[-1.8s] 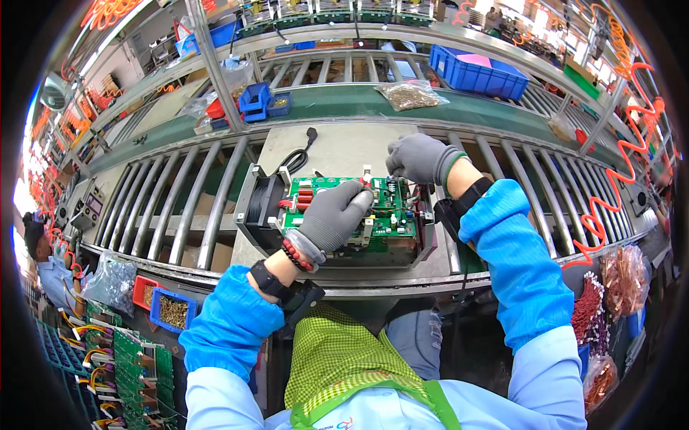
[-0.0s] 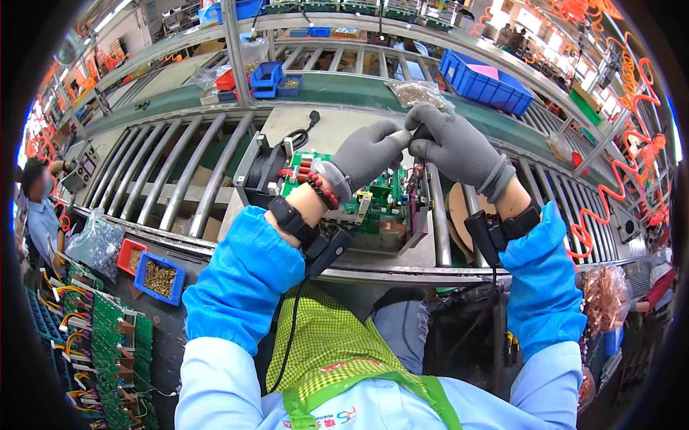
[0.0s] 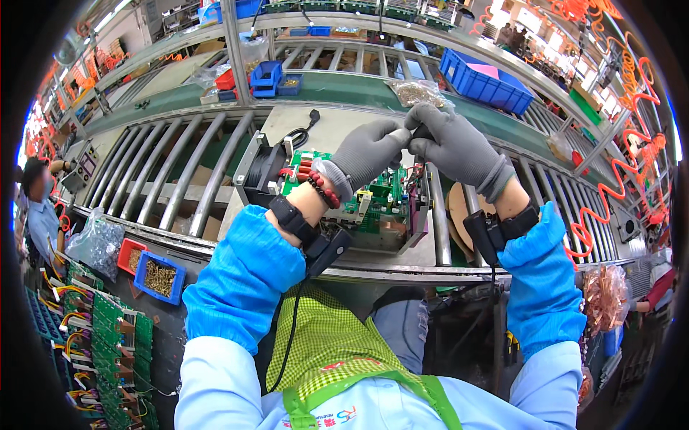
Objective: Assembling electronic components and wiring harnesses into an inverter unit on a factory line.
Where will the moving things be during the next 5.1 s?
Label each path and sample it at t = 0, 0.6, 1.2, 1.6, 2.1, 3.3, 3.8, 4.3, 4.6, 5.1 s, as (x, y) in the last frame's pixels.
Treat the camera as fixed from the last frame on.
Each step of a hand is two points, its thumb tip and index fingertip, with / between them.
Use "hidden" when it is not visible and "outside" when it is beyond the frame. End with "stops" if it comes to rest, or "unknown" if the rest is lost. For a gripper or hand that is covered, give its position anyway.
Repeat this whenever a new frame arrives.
inverter unit with green circuit board: (336, 200) (336, 200) (336, 200) (336, 200) (314, 203) (333, 241) (339, 195) (345, 224) (337, 226) (345, 194)
black-sleeved cable with red end: hidden hidden hidden hidden hidden (348, 193) (395, 160) (359, 180) (373, 180) (374, 145)
left hand: (407, 131)/(405, 142) (418, 235)/(413, 242) (402, 212)/(408, 211) (396, 210)/(406, 210) (346, 246)/(352, 230) (231, 197)/(237, 168) (255, 151)/(269, 129) (241, 191)/(253, 159) (236, 197)/(246, 168) (291, 152)/(287, 139)
right hand: (413, 143)/(410, 122) (411, 155)/(409, 154) (404, 156)/(406, 154) (406, 147)/(403, 142) (399, 197)/(395, 184) (359, 184)/(340, 179) (415, 167)/(399, 154) (388, 185)/(359, 161) (394, 166)/(391, 164) (395, 135)/(395, 127)

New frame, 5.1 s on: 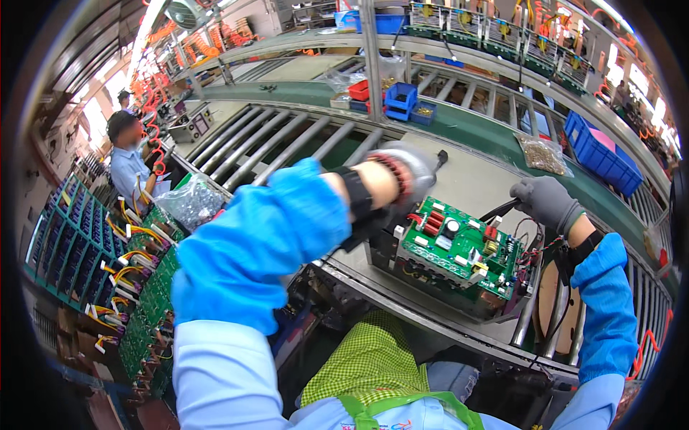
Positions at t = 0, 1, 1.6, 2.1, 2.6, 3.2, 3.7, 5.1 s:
black-sleeved cable with red end: (498, 211) (505, 223) (503, 222) (520, 234) hidden hidden hidden (505, 226)
left hand: (419, 195)/(418, 179) (516, 227)/(504, 217) (514, 228)/(501, 215) (514, 216)/(517, 210) (514, 211)/(529, 202) (515, 220)/(512, 212) (502, 228)/(500, 204) (476, 246)/(477, 237)
right hand: (520, 207)/(522, 198) (527, 204)/(527, 208) (527, 208)/(522, 211) (514, 218)/(509, 214) (514, 221)/(504, 219) (520, 217)/(506, 213) (525, 214)/(509, 220) (509, 239)/(516, 232)

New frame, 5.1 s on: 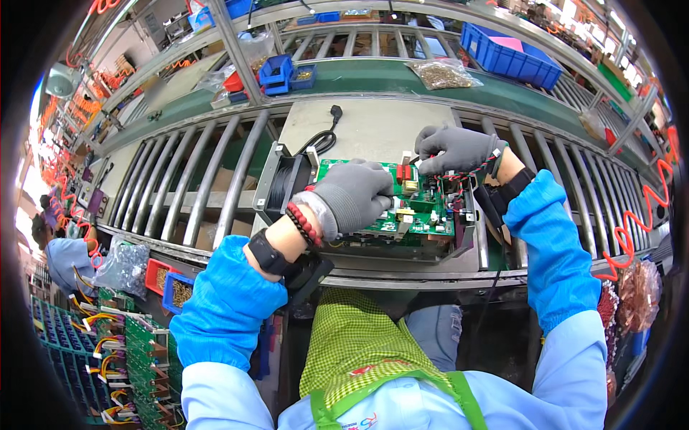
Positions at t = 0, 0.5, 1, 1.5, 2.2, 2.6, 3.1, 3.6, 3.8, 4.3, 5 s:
left hand: (386, 194)/(385, 184) (426, 222)/(436, 220) (424, 221)/(430, 218) (429, 217)/(440, 221) (432, 216)/(442, 221) (431, 217)/(442, 220) (433, 221)/(450, 232) (429, 219)/(441, 222) (423, 213)/(432, 214) (397, 205)/(414, 202) (377, 227)/(384, 230)
right hand: (424, 172)/(431, 161) (429, 175)/(438, 165) (428, 174)/(436, 164) (424, 178)/(434, 166) (428, 178)/(431, 165) (433, 172)/(429, 162) (432, 178)/(434, 162) (438, 169)/(429, 140) (557, 119)/(546, 85) (622, 333)/(627, 326) (645, 325)/(645, 322)

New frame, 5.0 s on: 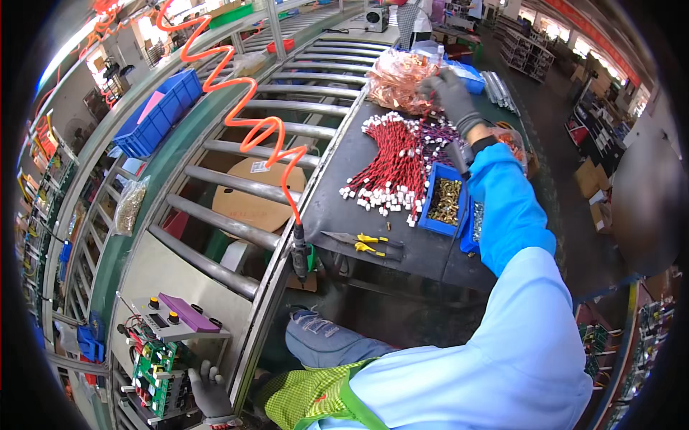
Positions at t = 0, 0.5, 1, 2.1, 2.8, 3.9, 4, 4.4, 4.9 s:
purple twisted wire harness with white connectors: hidden hidden hidden (252, 356) (230, 366) (185, 353) (186, 351) (165, 343) (204, 355)
red twisted wire harness with white connectors: hidden hidden hidden (288, 311) (242, 305) (163, 355) (161, 355) (167, 354) (225, 392)
left hand: (189, 372)/(197, 364) (195, 369)/(203, 365) (228, 360)/(228, 343) (284, 339)/(289, 325) (267, 335)/(262, 319) (183, 351)/(191, 339) (183, 350)/(192, 339) (183, 350)/(191, 341) (243, 390)/(248, 376)
right hand: (429, 84)/(427, 83) (414, 158)/(416, 154) (439, 54)/(428, 45) (399, 198)/(399, 195) (230, 392)/(200, 376) (171, 346)/(164, 344) (172, 344)/(164, 342) (183, 351)/(169, 346) (229, 379)/(229, 380)

